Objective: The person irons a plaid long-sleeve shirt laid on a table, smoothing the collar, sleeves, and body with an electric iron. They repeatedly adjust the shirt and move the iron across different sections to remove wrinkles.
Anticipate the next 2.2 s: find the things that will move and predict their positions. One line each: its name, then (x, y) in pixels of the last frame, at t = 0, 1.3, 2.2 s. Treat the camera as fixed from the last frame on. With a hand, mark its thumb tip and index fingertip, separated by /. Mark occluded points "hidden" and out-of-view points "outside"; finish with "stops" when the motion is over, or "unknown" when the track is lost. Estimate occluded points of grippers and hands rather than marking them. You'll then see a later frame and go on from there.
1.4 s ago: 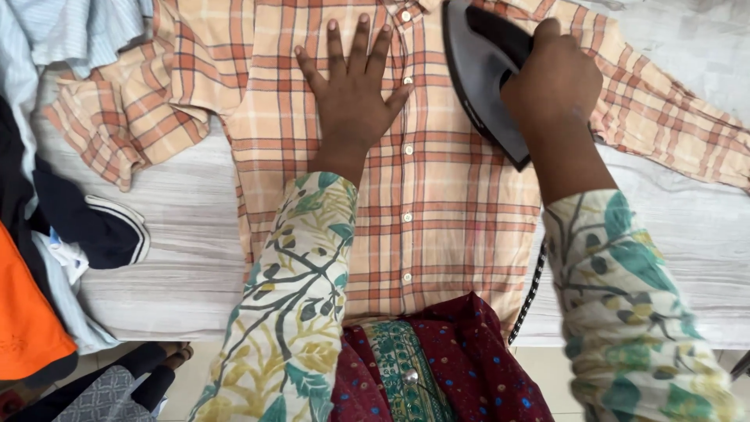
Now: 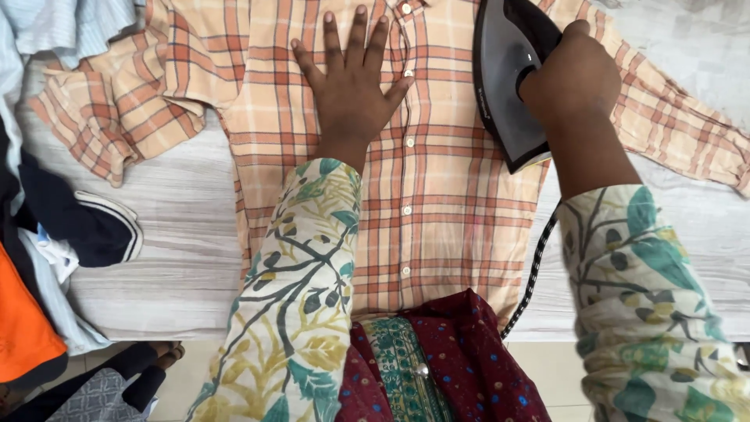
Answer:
black and grey electric iron: (518, 76) (551, 113) (336, 125)
peach plaid long-sleeve shirt: (398, 152) (397, 182) (376, 200)
left hand: (410, 77)/(380, 20) (321, 168)/(302, 116) (275, 123)/(251, 63)
right hand: (534, 78)/(572, 42) (568, 136)/(597, 120) (335, 110)/(352, 56)

